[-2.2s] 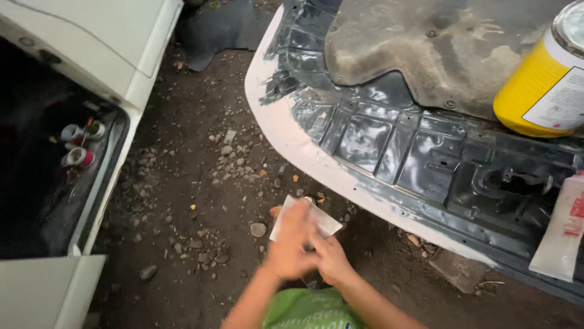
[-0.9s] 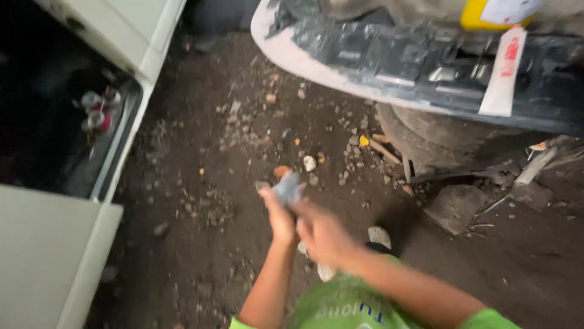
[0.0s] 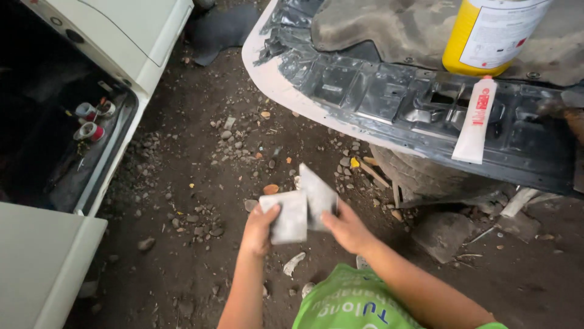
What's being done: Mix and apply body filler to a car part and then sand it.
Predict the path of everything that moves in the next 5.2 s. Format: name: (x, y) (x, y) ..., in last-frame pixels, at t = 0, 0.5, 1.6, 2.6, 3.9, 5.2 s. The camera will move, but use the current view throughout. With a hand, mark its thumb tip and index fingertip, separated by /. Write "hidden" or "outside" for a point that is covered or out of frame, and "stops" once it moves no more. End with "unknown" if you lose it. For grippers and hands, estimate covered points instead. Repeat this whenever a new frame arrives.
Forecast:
light metal filler spreader: (317, 195) (318, 185) (318, 203) (344, 195) (312, 191) (327, 207)
dark metal filler spreader: (286, 218) (304, 198) (300, 215) (309, 216) (283, 209) (271, 206)
left hand: (281, 209)/(285, 203) (311, 202)/(304, 187) (295, 209)/(300, 209) (309, 208)/(310, 216) (327, 216)/(332, 220) (264, 218)/(276, 210)
right hand: (318, 215)/(319, 196) (318, 203)/(313, 192) (331, 226)/(329, 210) (370, 213)/(369, 216) (332, 204)/(319, 199) (349, 211)/(332, 206)

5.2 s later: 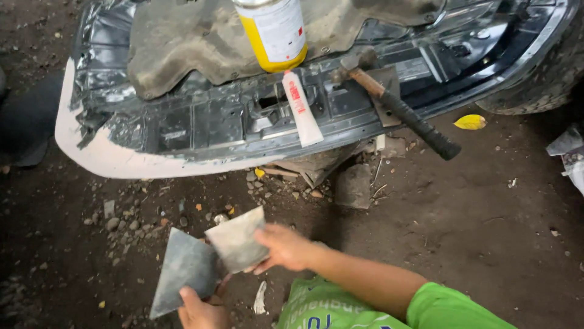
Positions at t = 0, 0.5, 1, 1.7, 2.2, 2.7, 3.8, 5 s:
light metal filler spreader: (238, 239) (276, 221) (253, 244) (281, 203) (295, 134) (299, 47) (356, 68) (281, 41)
dark metal filler spreader: (185, 271) (195, 262) (206, 255) (261, 290) (270, 259) (211, 108) (248, 68) (264, 61)
round metal can lid: hidden hidden hidden hidden hidden outside (315, 59) (292, 25)
left hand: (183, 288)/(195, 270) (206, 279)/(193, 266) (226, 271)/(224, 261) (269, 326)/outside (286, 291)/(276, 271) (207, 128)/(172, 96) (227, 66)/(230, 58) (236, 61)/(246, 66)
right hand: (258, 231)/(245, 234) (288, 235)/(281, 219) (275, 249)/(258, 240) (297, 200)/(291, 190) (314, 127)/(307, 107) (267, 27)/(269, 20) (325, 54)/(330, 49) (286, 39)/(280, 37)

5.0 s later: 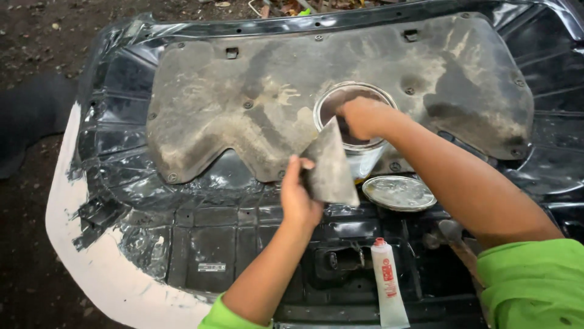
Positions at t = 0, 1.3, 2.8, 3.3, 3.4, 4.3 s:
light metal filler spreader: (345, 126) (392, 71) (404, 93) (392, 134) (384, 132) (333, 104)
dark metal filler spreader: (329, 167) (307, 118) (332, 114) (339, 119) (335, 113) (344, 161)
round metal can lid: (399, 193) (399, 193) (399, 193) (399, 193) (399, 193) (405, 180)
left hand: (293, 159)/(305, 169) (284, 116)/(292, 109) (307, 105)/(303, 96) (316, 114)/(313, 101) (308, 110)/(305, 95) (321, 139)/(328, 131)
right hand: (353, 128)/(344, 119) (416, 85)/(412, 61) (408, 115)/(409, 92) (392, 151)/(390, 125) (389, 153)/(386, 125) (408, 201)/(404, 183)

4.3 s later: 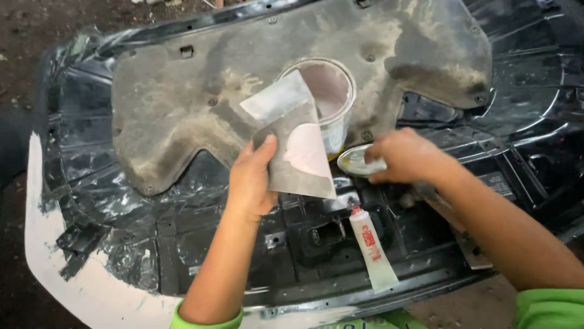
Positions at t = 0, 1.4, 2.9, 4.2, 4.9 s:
light metal filler spreader: (276, 99) (276, 175) (296, 184) (271, 191) (244, 211)
dark metal filler spreader: (299, 154) (295, 222) (310, 238) (290, 243) (265, 259)
round metal can lid: (365, 160) (318, 88) stops
white and red hardener tube: (372, 249) (382, 253) (370, 206) (335, 108) (332, 81)
left hand: (270, 137)/(278, 126) (271, 210)/(280, 198) (293, 221)/(302, 207) (270, 229)/(277, 217) (241, 248)/(251, 233)
right hand: (374, 180)/(368, 162) (381, 249)/(387, 225) (355, 212)/(356, 199) (332, 128)/(309, 108) (321, 109)/(314, 77)

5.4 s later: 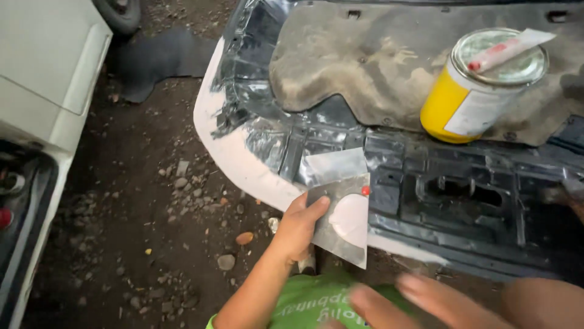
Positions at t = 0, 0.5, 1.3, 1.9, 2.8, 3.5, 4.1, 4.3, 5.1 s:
light metal filler spreader: (336, 167) (343, 245) (360, 296) (318, 316) (321, 306) outside (323, 312) (319, 320) (325, 312)
dark metal filler spreader: (342, 218) (353, 307) (318, 300) (299, 316) (289, 290) (308, 289) (301, 295) (286, 302) (302, 279)
left hand: (325, 200)/(336, 193) (329, 294)/(338, 277) (294, 307)/(303, 286) outside/(289, 312) (271, 294)/(277, 276) (284, 288)/(293, 276) (294, 312)/(291, 290) (271, 321)/(264, 298) (287, 284)/(286, 268)
right hand: (453, 315)/(412, 312) (450, 270)/(424, 253) (371, 322)/(359, 286) outside outside outside outside outside outside

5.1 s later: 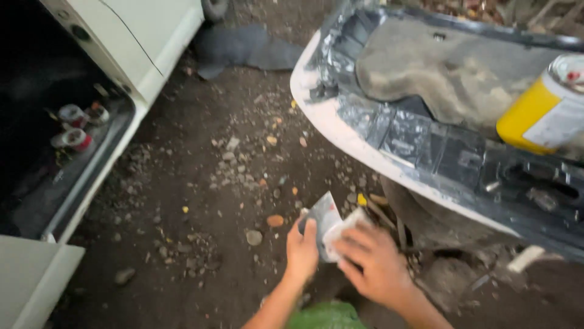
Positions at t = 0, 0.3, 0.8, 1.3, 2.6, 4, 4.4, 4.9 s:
light metal filler spreader: (351, 228) (354, 235) (354, 238) (380, 226) (351, 233) (343, 244) (368, 234) (364, 239)
dark metal filler spreader: (323, 225) (325, 228) (327, 232) (334, 227) (321, 221) (331, 213) (317, 225) (333, 229)
left hand: (311, 222)/(311, 214) (314, 222)/(317, 216) (317, 226)/(320, 221) (315, 218)/(320, 210) (309, 220)/(312, 213) (315, 225)/(316, 207) (295, 215)/(303, 210) (314, 221)/(321, 215)
right hand: (345, 259)/(341, 242) (345, 267)/(340, 251) (347, 271)/(341, 257) (373, 247)/(373, 228) (342, 266)/(338, 250) (342, 276)/(335, 260) (364, 259)/(358, 242) (363, 264)/(359, 246)

